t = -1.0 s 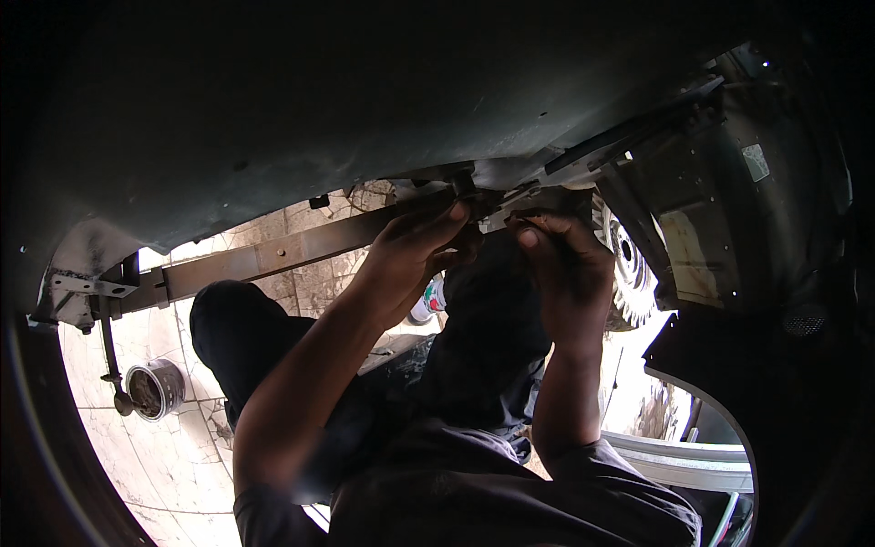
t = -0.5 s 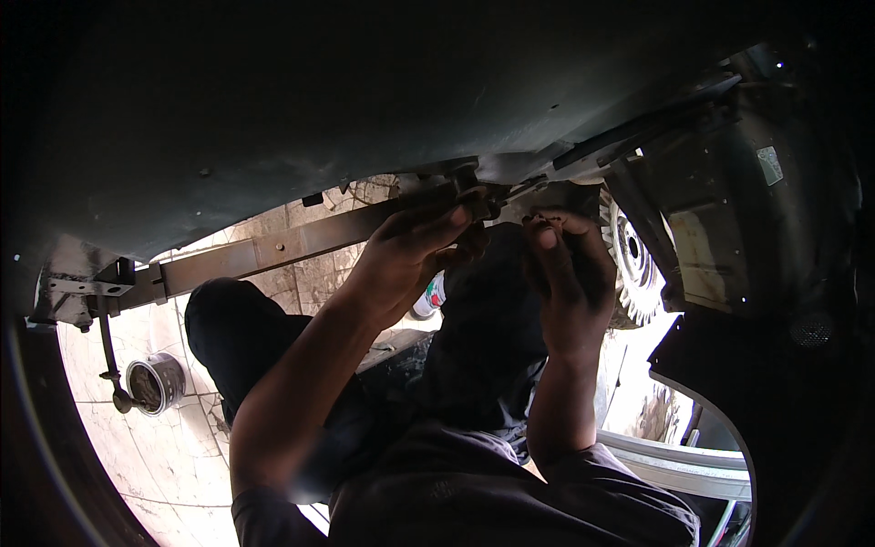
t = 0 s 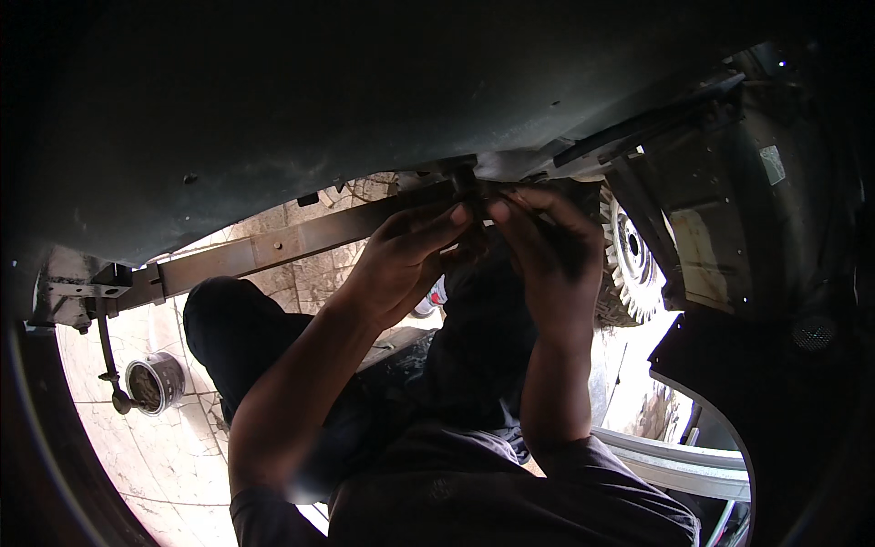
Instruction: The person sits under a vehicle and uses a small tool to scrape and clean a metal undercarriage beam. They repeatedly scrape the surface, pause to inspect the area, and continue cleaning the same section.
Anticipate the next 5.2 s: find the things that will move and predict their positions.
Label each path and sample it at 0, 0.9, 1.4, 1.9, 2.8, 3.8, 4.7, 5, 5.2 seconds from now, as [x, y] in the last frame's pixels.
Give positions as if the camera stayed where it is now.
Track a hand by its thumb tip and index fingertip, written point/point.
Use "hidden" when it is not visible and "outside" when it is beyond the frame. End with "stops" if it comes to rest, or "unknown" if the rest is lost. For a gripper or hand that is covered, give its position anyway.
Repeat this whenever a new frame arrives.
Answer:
small thin metal tool: [492, 196] [490, 198] [522, 235] [498, 259] [493, 257] [497, 260] [502, 273] stops
left hand: [454, 202]/[485, 199] [469, 210]/[482, 208] [481, 248]/[489, 237] [486, 262]/[484, 251] [480, 264]/[484, 244] [486, 270]/[487, 249] [474, 286]/[486, 263] [484, 288]/[489, 266] [484, 281]/[488, 264]
right hand: [496, 213]/[500, 200] [497, 205]/[498, 193] [532, 237]/[530, 225] [497, 274]/[509, 243] [501, 267]/[507, 247] [505, 267]/[508, 257] [506, 298]/[491, 283] [493, 291]/[502, 278] [490, 291]/[508, 276]

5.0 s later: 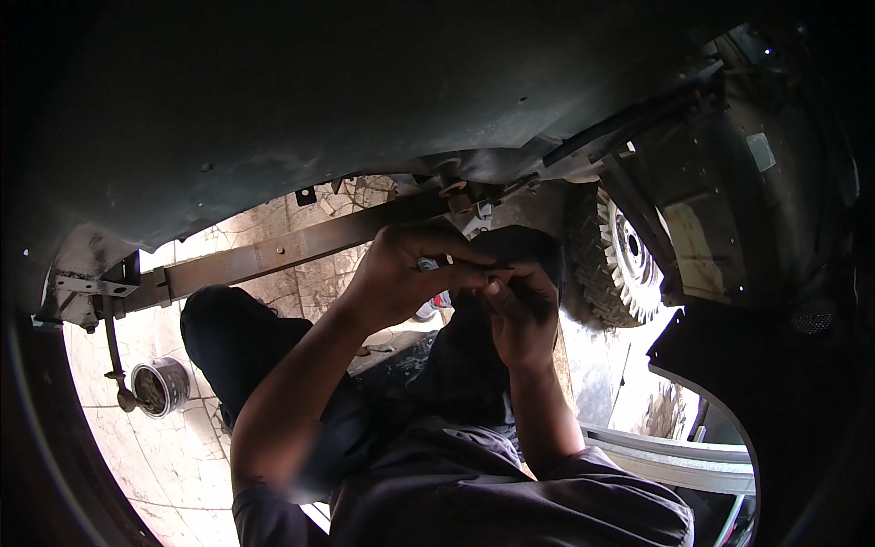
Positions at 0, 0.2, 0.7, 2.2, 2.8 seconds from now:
small thin metal tool: [498, 272] [496, 270] [516, 248] [480, 200] [474, 196]
left hand: [476, 282]/[480, 261] [476, 275]/[480, 259] [455, 233]/[463, 220] [452, 200]/[469, 201] [453, 202]/[466, 205]
right hand: [486, 286]/[495, 273] [483, 286]/[500, 270] [506, 255]/[511, 240] [494, 211]/[492, 199] [487, 207]/[484, 194]

